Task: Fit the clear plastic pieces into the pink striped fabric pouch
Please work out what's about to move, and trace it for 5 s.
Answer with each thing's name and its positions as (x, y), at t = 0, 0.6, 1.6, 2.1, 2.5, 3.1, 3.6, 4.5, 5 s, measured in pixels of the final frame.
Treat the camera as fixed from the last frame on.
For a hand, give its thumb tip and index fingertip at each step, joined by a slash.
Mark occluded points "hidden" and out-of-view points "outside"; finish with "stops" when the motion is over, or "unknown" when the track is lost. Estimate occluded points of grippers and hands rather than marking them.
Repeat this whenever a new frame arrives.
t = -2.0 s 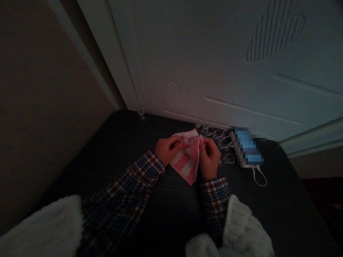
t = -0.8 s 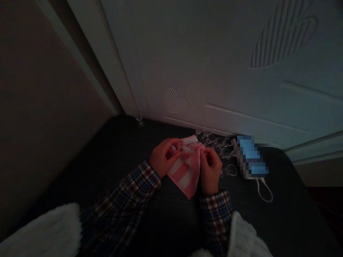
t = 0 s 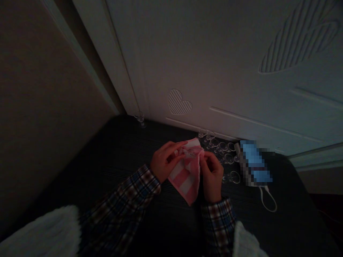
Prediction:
left hand: (184, 156)/(187, 144) (185, 157)/(182, 158) (186, 158)/(183, 158) (186, 158)/(187, 146) (185, 156)/(182, 160) (187, 160)/(189, 149) (186, 157)/(183, 160) (184, 155)/(184, 157) (189, 161)/(187, 154)

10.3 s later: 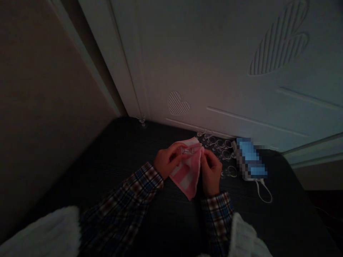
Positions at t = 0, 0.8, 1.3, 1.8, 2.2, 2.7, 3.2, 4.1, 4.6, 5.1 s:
left hand: (186, 156)/(187, 149) (189, 158)/(186, 149) (188, 159)/(181, 154) (185, 158)/(179, 155) (185, 159)/(179, 153) (189, 159)/(185, 149) (186, 155)/(186, 150) (187, 155)/(185, 157) (186, 155)/(187, 145) (186, 156)/(187, 145)
right hand: (201, 154)/(196, 155) (198, 156)/(194, 155) (192, 161)/(189, 158) (192, 160)/(187, 156) (192, 158)/(188, 156) (200, 154)/(196, 153) stops

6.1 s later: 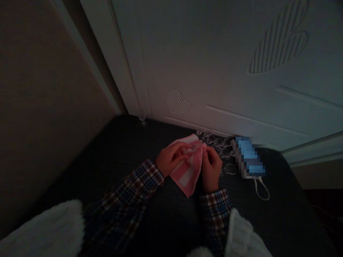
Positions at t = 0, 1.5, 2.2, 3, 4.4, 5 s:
pink striped cloth: (188, 166) (187, 166) (188, 166) (186, 165) (185, 169) (185, 175)
clear plastic piece: (189, 150) (188, 150) (188, 151) (177, 142) (185, 152) (184, 153)
left hand: (188, 158)/(189, 149) (189, 157)/(188, 148) (188, 155)/(187, 149) (179, 146)/(179, 144) (186, 157)/(194, 150) (187, 160)/(190, 151)
right hand: (204, 150)/(199, 151) (203, 150)/(198, 151) (203, 151)/(198, 151) (202, 152)/(198, 150) (192, 154)/(194, 152) (193, 152)/(193, 152)

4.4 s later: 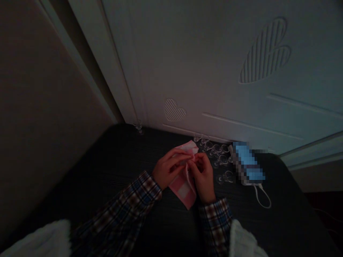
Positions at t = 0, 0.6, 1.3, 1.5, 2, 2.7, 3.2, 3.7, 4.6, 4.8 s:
pink striped cloth: (184, 178) (183, 185) (184, 187) (183, 187) (182, 185) (183, 184) (189, 182) (190, 176) (186, 172) (186, 172)
clear plastic piece: (183, 160) (182, 162) (181, 161) (178, 158) (177, 158) (176, 158) (182, 168) (180, 161) (182, 157) (182, 156)
left hand: (184, 166)/(192, 158) (185, 168)/(188, 159) (184, 166)/(187, 158) (182, 161)/(185, 154) (180, 156)/(179, 153) (181, 162)/(182, 155) (188, 171)/(186, 168) (184, 164)/(184, 162) (183, 162)/(183, 154) (182, 159)/(185, 153)
right hand: (190, 162)/(193, 160) (191, 160)/(191, 160) (192, 160)/(192, 158) (192, 160)/(191, 158) (188, 162)/(185, 160) (186, 165)/(187, 160) (200, 161)/(193, 163) (197, 162)/(205, 151) (197, 159)/(199, 165) (198, 159)/(200, 165)

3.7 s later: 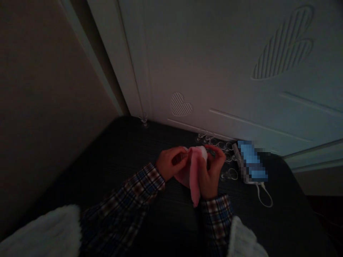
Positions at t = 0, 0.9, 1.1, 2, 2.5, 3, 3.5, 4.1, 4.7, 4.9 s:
pink striped cloth: (194, 171) (190, 167) (190, 167) (186, 166) (182, 166) (185, 164) (183, 161) (193, 156) (192, 154) (190, 154)
clear plastic piece: (184, 156) (186, 152) (186, 151) (182, 149) (180, 152) (182, 153) (179, 150) (191, 151) (189, 153) (192, 152)
left hand: (188, 159)/(188, 157) (187, 157)/(187, 149) (186, 154)/(189, 148) (170, 141)/(174, 154) (173, 143)/(178, 154) (174, 144)/(178, 153) (170, 142)/(175, 150) (189, 158)/(190, 148) (189, 160)/(187, 154) (190, 162)/(188, 155)
right hand: (201, 157)/(210, 148) (201, 154)/(203, 161) (202, 155)/(204, 161) (199, 157)/(199, 155) (190, 160)/(193, 152) (201, 155)/(203, 150) (191, 162)/(192, 155) (204, 155)/(203, 154) (202, 155)/(199, 156) (201, 155)/(198, 155)

